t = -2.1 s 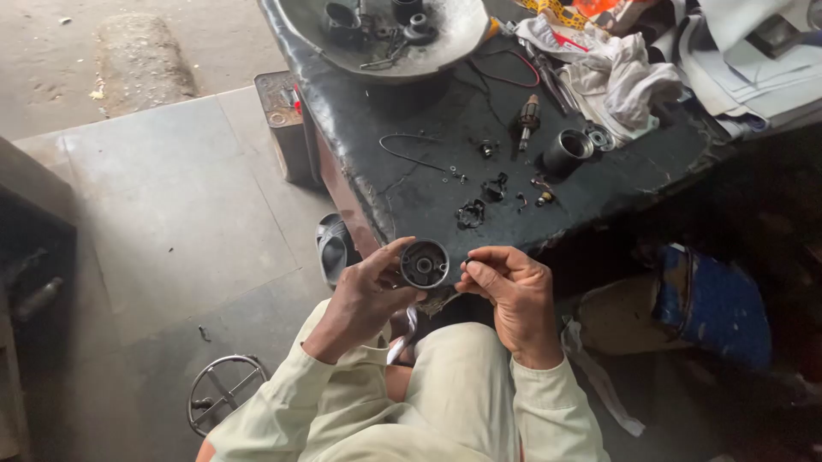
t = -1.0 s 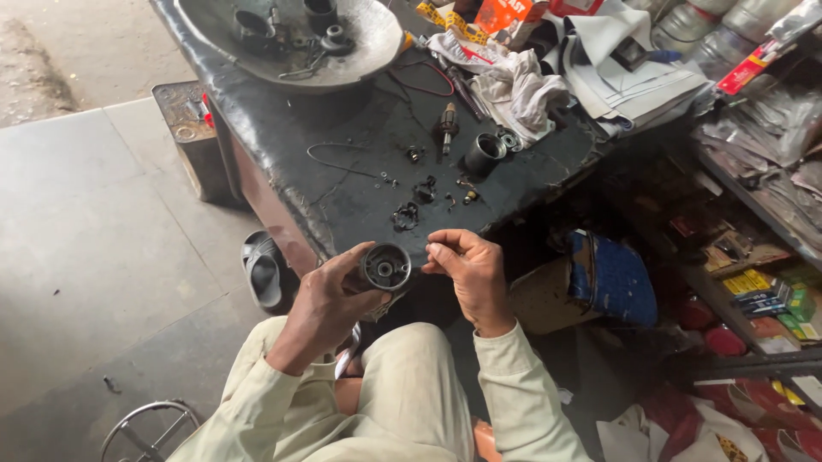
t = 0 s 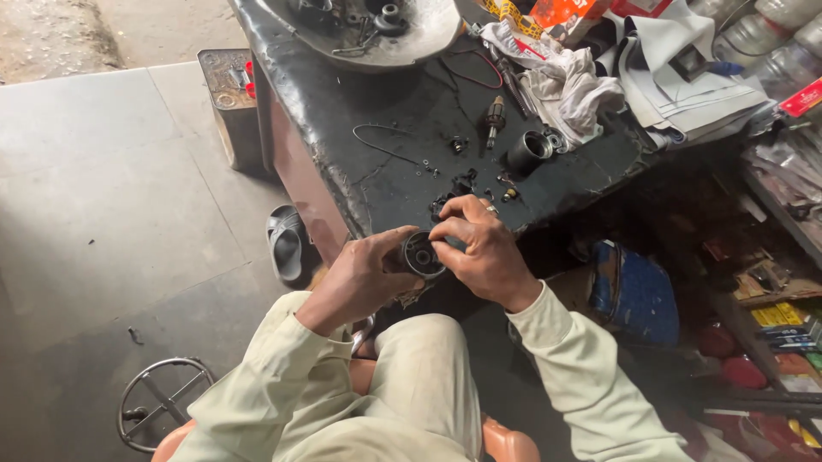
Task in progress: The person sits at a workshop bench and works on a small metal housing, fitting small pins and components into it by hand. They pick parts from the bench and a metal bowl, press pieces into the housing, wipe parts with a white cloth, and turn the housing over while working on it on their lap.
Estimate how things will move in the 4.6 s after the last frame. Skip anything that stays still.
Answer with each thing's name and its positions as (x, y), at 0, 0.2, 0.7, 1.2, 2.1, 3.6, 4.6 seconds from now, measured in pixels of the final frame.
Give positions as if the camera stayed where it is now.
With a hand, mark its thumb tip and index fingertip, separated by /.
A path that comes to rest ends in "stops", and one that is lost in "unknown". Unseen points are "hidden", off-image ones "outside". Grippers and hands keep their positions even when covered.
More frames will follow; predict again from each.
round metal housing: (421, 254) (423, 254) (425, 255) (426, 256) (424, 236) (404, 208) (399, 169)
white wiping cloth: (363, 331) (363, 331) (363, 331) (363, 331) (363, 331) (363, 331) (402, 298)
left hand: (417, 286)/(419, 227) (419, 283)/(421, 229) (417, 285)/(421, 232) (423, 286)/(422, 230) (423, 265)/(407, 213) (410, 233)/(381, 187) (308, 303)/(248, 262)
right hand: (439, 246)/(437, 236) (440, 247)/(434, 240) (441, 247)/(434, 239) (440, 251)/(440, 243) (469, 249)/(457, 222) (506, 216)/(506, 195) (401, 282)/(410, 274)

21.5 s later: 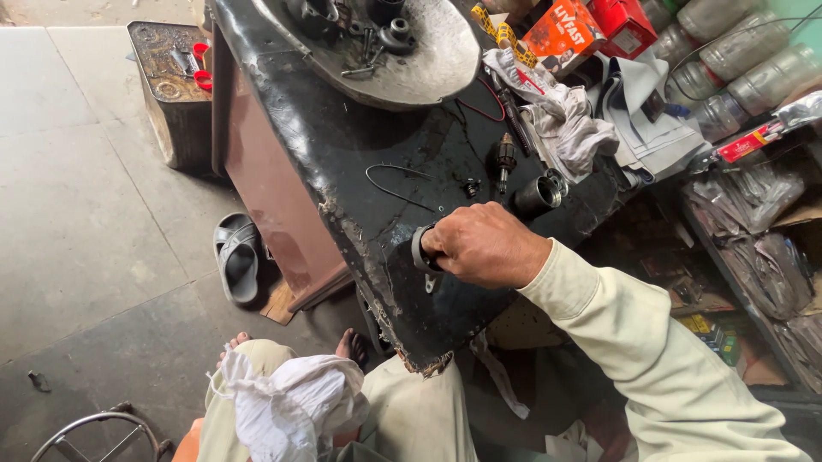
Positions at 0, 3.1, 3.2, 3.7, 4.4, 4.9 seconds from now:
round metal housing: (428, 249) (463, 239) stops
wide metal bowl: (370, 45) (370, 45) (370, 45) (370, 45) (370, 45) (402, 70)
small metal component: hidden (511, 264) (519, 257) (532, 242) (521, 224) (523, 216)
right hand: (442, 256)/(438, 255) (509, 269)/(508, 254) (516, 263)/(516, 249) (534, 243)/(532, 234) (524, 227)/(521, 216) (524, 217)/(524, 205)

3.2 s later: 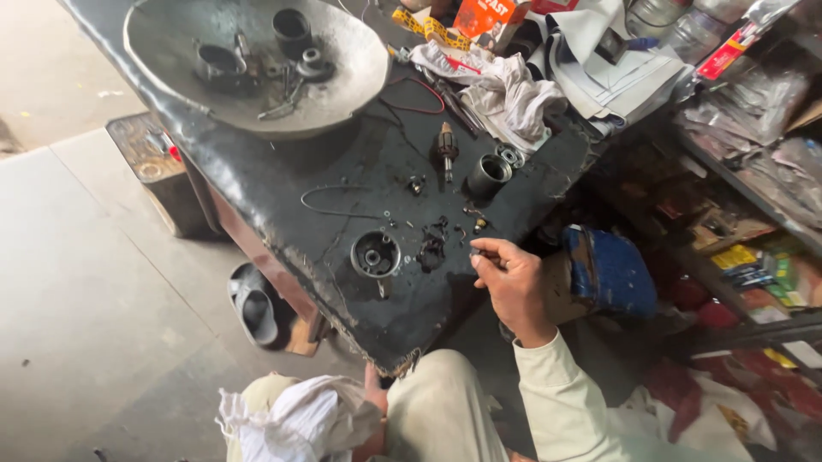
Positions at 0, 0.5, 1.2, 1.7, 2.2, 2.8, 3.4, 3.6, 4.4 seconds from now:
wide metal bowl: (257, 62) (257, 62) (257, 62) (304, 98) (302, 95) (302, 95) (302, 95) (302, 95) hidden
small metal component: (475, 252) (490, 232) (476, 215) (476, 207) hidden hidden hidden (455, 311) (423, 411)
thin metal tool: hidden hidden hidden hidden hidden hidden hidden (413, 344) (404, 375)
right hand: (472, 258)/(471, 243) (490, 232)/(489, 223) (478, 218)/(475, 207) (476, 207)/(475, 195) (452, 206)/(451, 194) (457, 201)/(455, 192) (505, 211)/(504, 199) (470, 309)/(467, 294) (424, 426)/(424, 406)

